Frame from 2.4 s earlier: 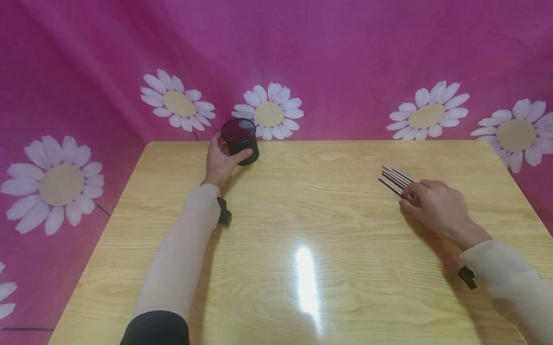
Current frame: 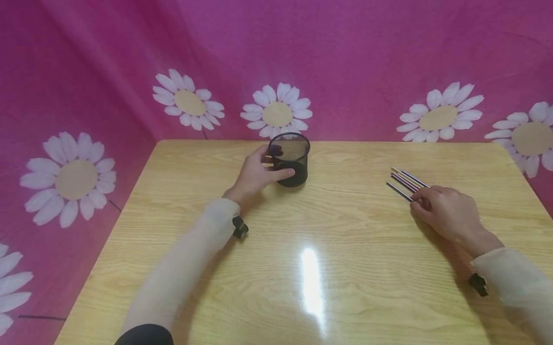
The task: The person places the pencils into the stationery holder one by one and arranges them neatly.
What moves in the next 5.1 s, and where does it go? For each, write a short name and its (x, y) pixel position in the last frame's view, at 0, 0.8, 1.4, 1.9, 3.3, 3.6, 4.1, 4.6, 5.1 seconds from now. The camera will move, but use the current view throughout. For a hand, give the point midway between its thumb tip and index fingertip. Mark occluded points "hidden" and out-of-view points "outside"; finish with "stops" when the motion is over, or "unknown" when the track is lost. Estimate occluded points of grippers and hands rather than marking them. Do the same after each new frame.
black mesh pencil holder: (289, 160) (313, 177) (320, 190) (324, 199) stops
dark blue pencil: (414, 203) (414, 203) (414, 203) (415, 203) (396, 186) (389, 180) (374, 160) (357, 149) (340, 150)
left hand: (289, 161) (311, 179) (317, 192) (320, 200) (322, 205) stops
right hand: (411, 201) (411, 201) (411, 201) (411, 201) (395, 185) (387, 172) (376, 158) (361, 149) (343, 148)

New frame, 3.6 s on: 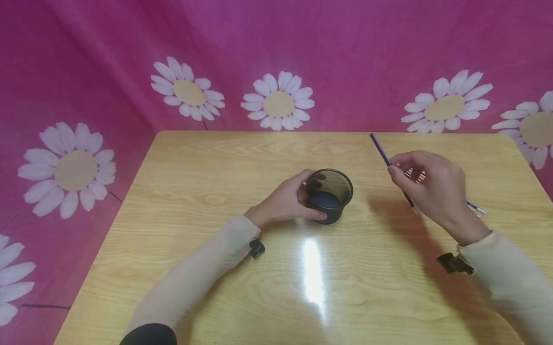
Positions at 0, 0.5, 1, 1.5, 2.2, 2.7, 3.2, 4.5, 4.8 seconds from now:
dark blue pencil: (394, 172) (379, 152) (362, 140) (344, 142) (326, 170) (320, 176) (315, 177) stops
right hand: (391, 165) (380, 150) (365, 140) (346, 140) (329, 166) (323, 174) (318, 175) (376, 164) (391, 167)

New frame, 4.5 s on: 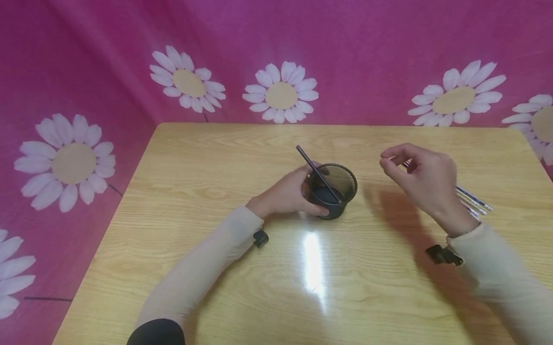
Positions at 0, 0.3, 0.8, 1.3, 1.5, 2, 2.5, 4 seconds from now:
right hand: (382, 159) (397, 163) (419, 171) (423, 181) (425, 182) stops

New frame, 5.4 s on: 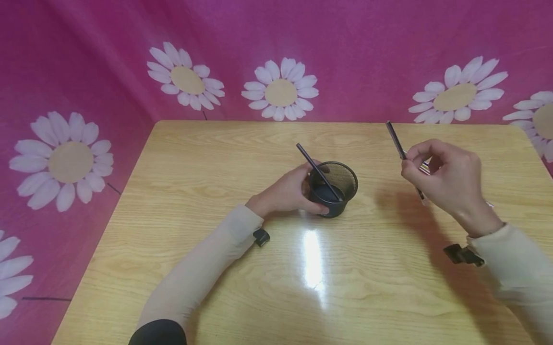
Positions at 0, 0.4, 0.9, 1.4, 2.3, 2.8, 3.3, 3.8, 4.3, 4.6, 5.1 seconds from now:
black striped pencil: (405, 161) (396, 150) (376, 133) (345, 133) (328, 160) (322, 168) (318, 171) stops
right hand: (406, 162) (400, 152) (380, 137) (349, 133) (333, 158) (326, 168) (322, 171) (321, 173) (322, 174) (325, 173) (357, 159)

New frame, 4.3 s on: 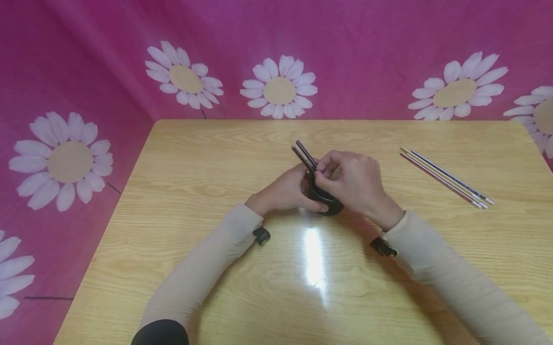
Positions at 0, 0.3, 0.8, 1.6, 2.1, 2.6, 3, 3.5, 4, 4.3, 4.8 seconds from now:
right hand: (321, 172) (324, 171) (356, 157) (395, 156) (412, 157) (421, 164) (427, 172) (431, 174) stops

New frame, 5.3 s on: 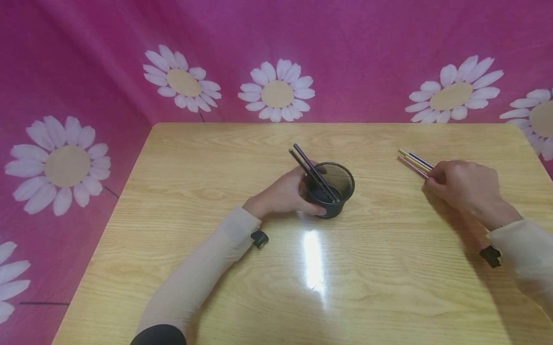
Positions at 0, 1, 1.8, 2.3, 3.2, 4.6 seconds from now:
red pencil: (429, 180) (414, 161) (386, 147) (369, 141) (353, 129) (330, 159)
right hand: (427, 179) (415, 163) (391, 149) (375, 144) (361, 137) (336, 161)

